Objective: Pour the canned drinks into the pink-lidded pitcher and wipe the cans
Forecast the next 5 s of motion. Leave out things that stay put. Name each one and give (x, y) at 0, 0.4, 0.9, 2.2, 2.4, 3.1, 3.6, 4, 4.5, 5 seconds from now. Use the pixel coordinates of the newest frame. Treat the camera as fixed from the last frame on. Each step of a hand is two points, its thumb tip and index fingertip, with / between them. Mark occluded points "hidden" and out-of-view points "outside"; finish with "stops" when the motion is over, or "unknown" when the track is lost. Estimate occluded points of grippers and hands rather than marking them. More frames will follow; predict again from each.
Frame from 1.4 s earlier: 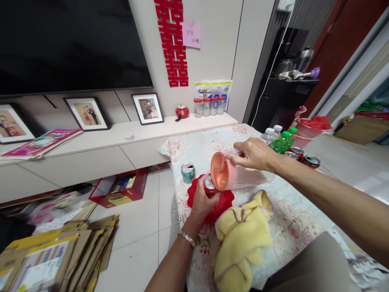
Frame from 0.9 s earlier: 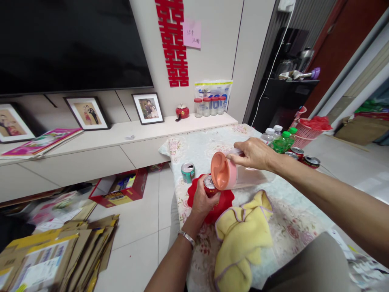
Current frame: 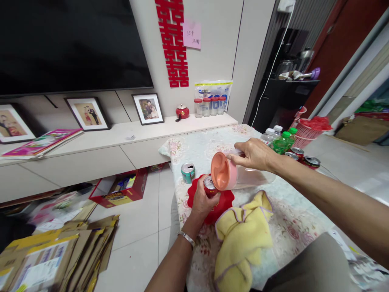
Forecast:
clear pitcher with pink lid: (239, 172) (239, 172) (240, 172) (240, 172) (240, 172) (240, 161) (249, 165) stops
left hand: (218, 193)/(209, 176) (218, 193)/(209, 176) (218, 193)/(209, 176) (218, 193)/(210, 175) (218, 193)/(210, 176) (218, 193)/(210, 177) (218, 189)/(206, 171) (219, 193)/(208, 177) (221, 198)/(210, 183) (222, 200)/(212, 184)
right hand: (230, 156)/(241, 159) (230, 156)/(241, 159) (230, 157)/(242, 159) (232, 156)/(244, 160) (233, 157)/(245, 159) (252, 143)/(265, 152) (271, 154)/(273, 166) (276, 157)/(273, 168) (283, 176)/(282, 174) (275, 173)/(274, 167)

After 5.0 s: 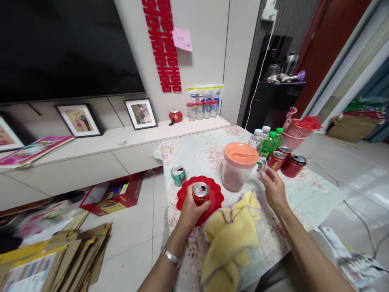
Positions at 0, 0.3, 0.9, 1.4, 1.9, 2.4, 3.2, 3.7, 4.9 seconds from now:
clear pitcher with pink lid: (239, 166) (237, 166) (227, 171) (226, 173) (223, 176) stops
right hand: (260, 171)/(260, 167) (258, 159)/(258, 166) (238, 160)/(244, 161) (230, 164)/(234, 163) (223, 167)/(230, 166) (221, 169)/(229, 168) (219, 167)/(226, 167) (217, 168)/(228, 167) (214, 170)/(227, 167)

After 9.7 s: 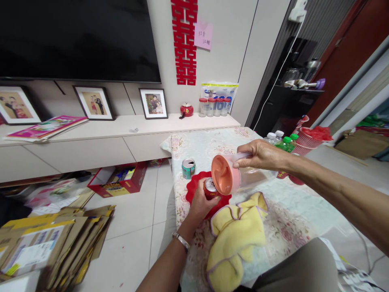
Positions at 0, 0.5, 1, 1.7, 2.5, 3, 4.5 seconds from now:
right hand: (232, 168)/(250, 163) (232, 168)/(250, 162) (231, 167)/(249, 163) (231, 167)/(248, 163) (232, 166)/(249, 162) (233, 166)/(249, 163) (241, 167)/(255, 166)

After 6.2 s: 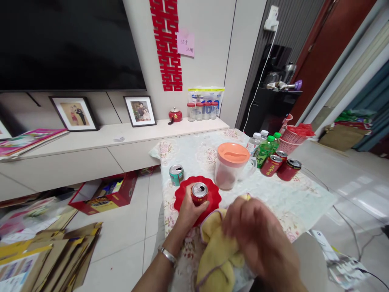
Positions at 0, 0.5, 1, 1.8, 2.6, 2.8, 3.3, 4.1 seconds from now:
red drink can: (199, 195) (199, 196) (200, 195) (200, 196) (201, 203) (202, 203) (201, 202) (208, 216)
yellow cloth: (219, 247) (219, 247) (219, 247) (221, 236) (218, 241) (217, 240) (210, 236) (222, 241)
left hand: (208, 201)/(199, 186) (208, 200)/(198, 185) (208, 201)/(198, 186) (209, 203)/(201, 184) (214, 212)/(205, 191) (214, 211)/(205, 190) (205, 203)/(200, 190) (218, 221)/(209, 197)

